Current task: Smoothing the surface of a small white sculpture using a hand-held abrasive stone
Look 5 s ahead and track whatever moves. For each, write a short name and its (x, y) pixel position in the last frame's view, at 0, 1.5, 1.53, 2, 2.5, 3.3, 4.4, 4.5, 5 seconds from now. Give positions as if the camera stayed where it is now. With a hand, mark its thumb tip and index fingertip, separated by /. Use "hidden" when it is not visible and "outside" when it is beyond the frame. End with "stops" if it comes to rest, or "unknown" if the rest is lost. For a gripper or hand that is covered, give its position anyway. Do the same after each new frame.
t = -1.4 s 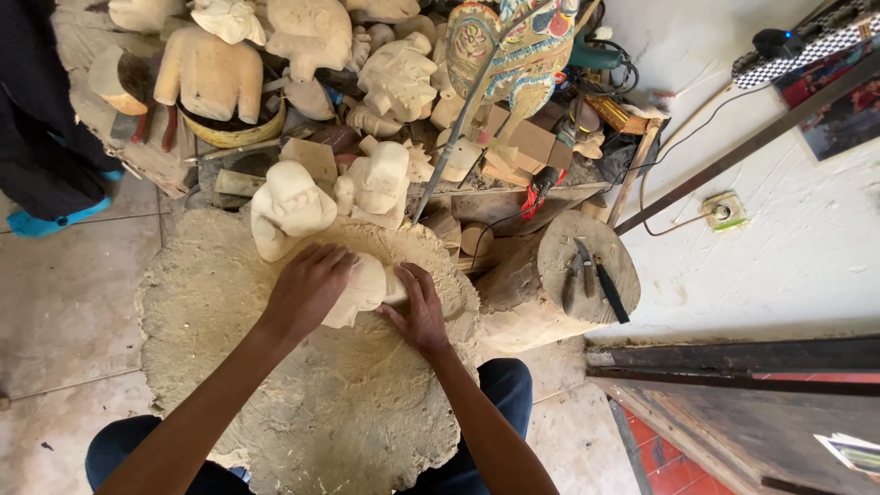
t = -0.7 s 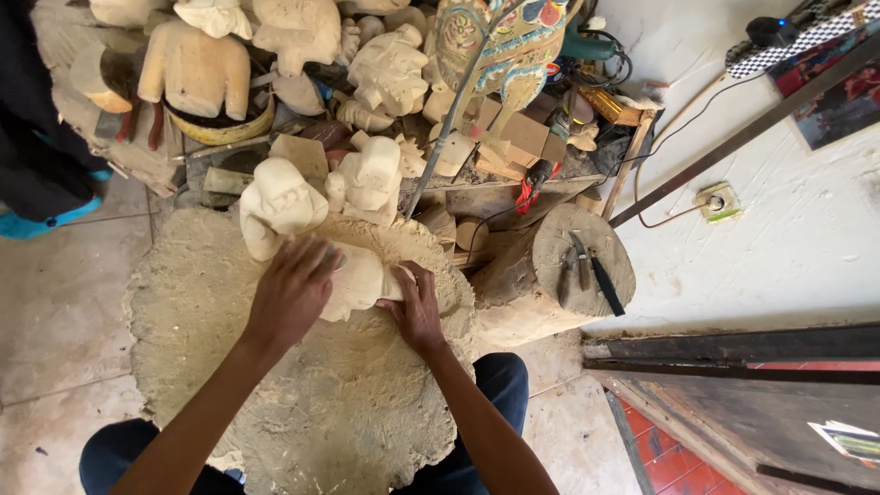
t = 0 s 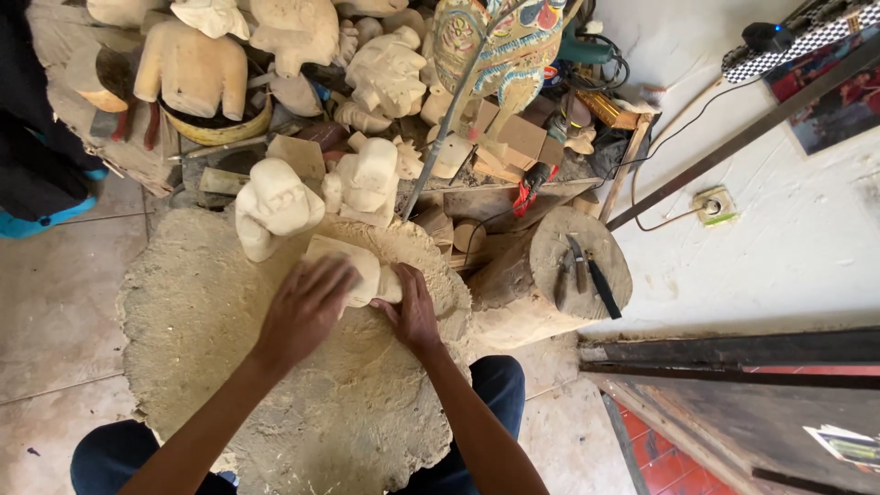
left hand: (346, 294)/(356, 273) (338, 285)/(348, 261) (341, 290)/(352, 266) (330, 277)/(338, 250) (328, 270)/(337, 259) (348, 267)/(353, 261) (348, 277)/(358, 261) (330, 268)/(338, 247) (337, 274)/(346, 253)

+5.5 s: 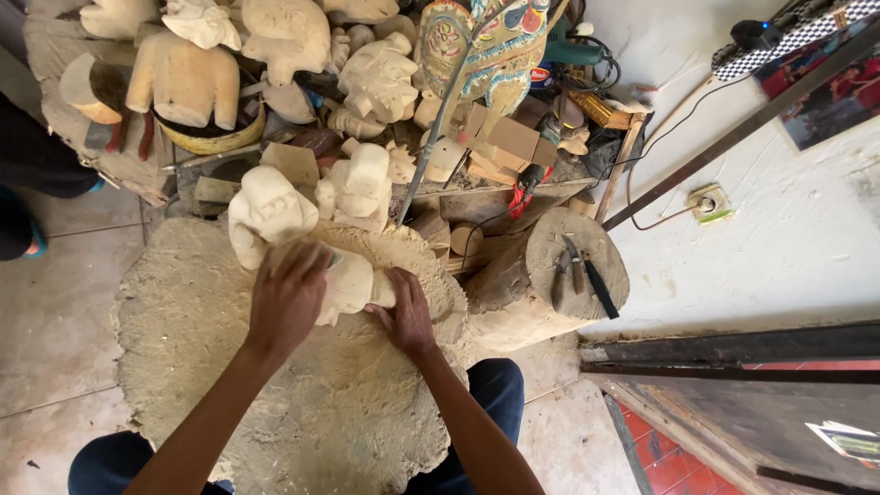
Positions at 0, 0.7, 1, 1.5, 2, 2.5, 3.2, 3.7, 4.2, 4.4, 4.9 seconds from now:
small piece of sandpaper: (331, 257) (343, 275) (343, 276) hidden hidden hidden hidden hidden hidden hidden hidden
left hand: (322, 270)/(329, 252) (333, 289)/(343, 279) (337, 293)/(347, 277) (330, 275)/(338, 265) (317, 275)/(324, 260) (333, 290)/(344, 271) (320, 276)/(327, 256) (328, 289)/(339, 267) (336, 298)/(349, 278) (334, 288)/(345, 267) (334, 282)/(340, 271)

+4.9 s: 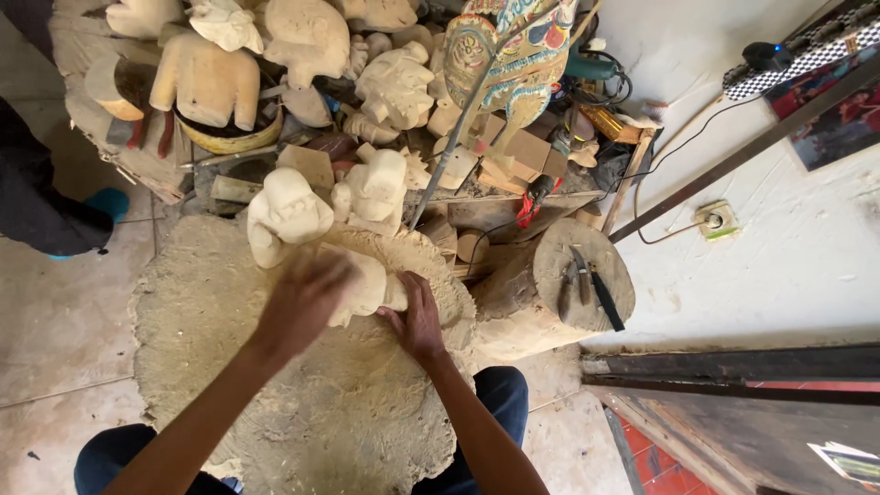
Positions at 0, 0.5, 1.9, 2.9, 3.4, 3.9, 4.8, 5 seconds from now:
small piece of sandpaper: hidden (357, 274) hidden (344, 256) (349, 265) (354, 274) (356, 289) (361, 274)
left hand: (350, 283)/(356, 273) (350, 295)/(363, 273) (361, 273)/(369, 266) (335, 274)/(344, 255) (344, 278)/(354, 264) (338, 289)/(353, 269) (343, 309)/(358, 286) (353, 291)/(365, 269)

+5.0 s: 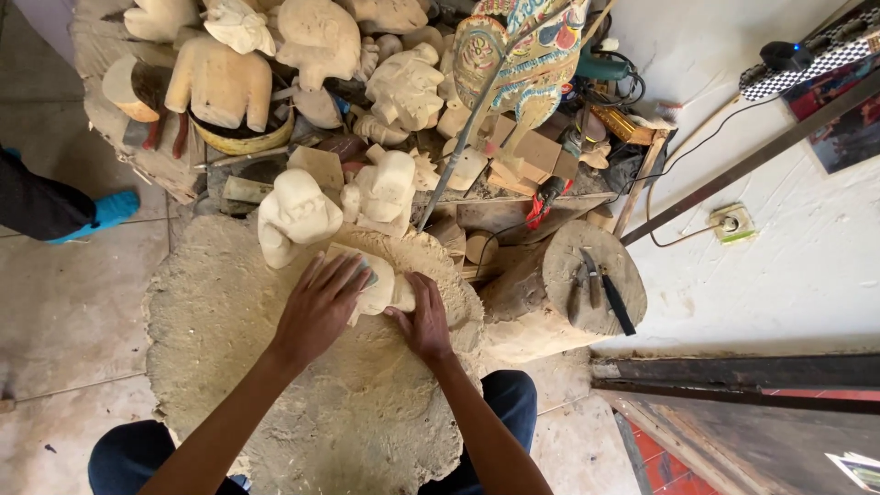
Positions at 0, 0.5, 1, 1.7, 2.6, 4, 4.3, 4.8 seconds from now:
small pale carved torso sculpture: (370, 281) (368, 290) (362, 292) (346, 285) (356, 291) stops
small piece of sandpaper: (367, 278) (356, 273) (356, 273) hidden hidden (379, 286) (383, 296) (380, 298)
left hand: (359, 295)/(370, 273) (346, 273)/(349, 253) (326, 269)/(339, 243) (327, 259)/(342, 233) (340, 280)/(339, 249) (379, 322)/(346, 249) (383, 321)/(333, 243) (380, 321)/(355, 261)
right hand: (385, 310)/(407, 277) (384, 310)/(406, 278) (387, 314)/(406, 273) (358, 282)/(355, 259) (379, 290)/(374, 266) (379, 283)/(367, 258) (384, 294)/(373, 263) (382, 295)/(374, 258)

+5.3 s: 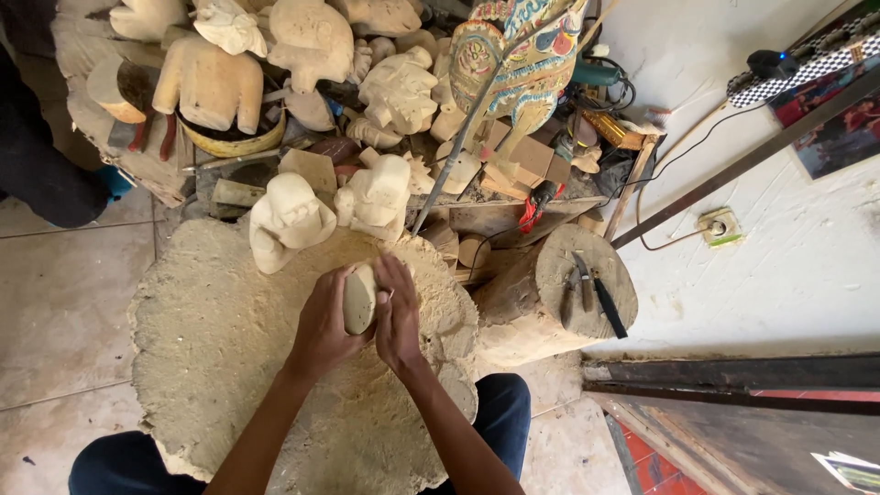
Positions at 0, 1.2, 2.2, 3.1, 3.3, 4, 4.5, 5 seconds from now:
small piece of sandpaper: (382, 296) hidden hidden (351, 301) (386, 293) (380, 301) (374, 311) (374, 305)
right hand: (389, 295)/(376, 256) (388, 301)/(377, 259) (389, 298)/(373, 260) (373, 317)/(352, 280) (415, 301)/(398, 265) (381, 300)/(365, 265) (376, 311)/(369, 273) (372, 301)/(357, 271)

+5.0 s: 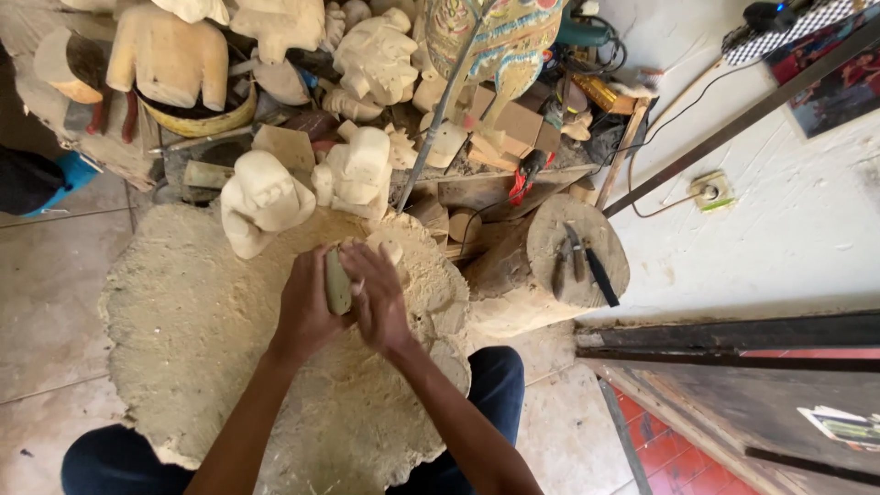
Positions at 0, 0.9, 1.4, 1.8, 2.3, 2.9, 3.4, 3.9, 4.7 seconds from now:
small pale carved torso sculpture: (338, 279) (340, 278) (339, 278) (340, 278) (341, 279) (335, 279) (342, 273) (313, 274) (339, 270)
small piece of sandpaper: (357, 287) (359, 303) (362, 280) (360, 294) (361, 301) (379, 283) (416, 275) (339, 266) (355, 257)
left hand: (361, 304)/(335, 246) (363, 309)/(335, 243) (364, 307)/(336, 244) (361, 306)/(337, 246) (363, 309)/(336, 243) (352, 316)/(305, 255) (337, 323)/(326, 244) (295, 268)/(303, 226) (302, 246)/(331, 242)
right hand: (355, 284)/(338, 253) (357, 300)/(348, 264) (363, 278)/(343, 248) (359, 292)/(345, 257) (363, 298)/(354, 261) (381, 281)/(369, 251) (419, 272)/(387, 236) (339, 297)/(331, 256) (341, 302)/(326, 278)

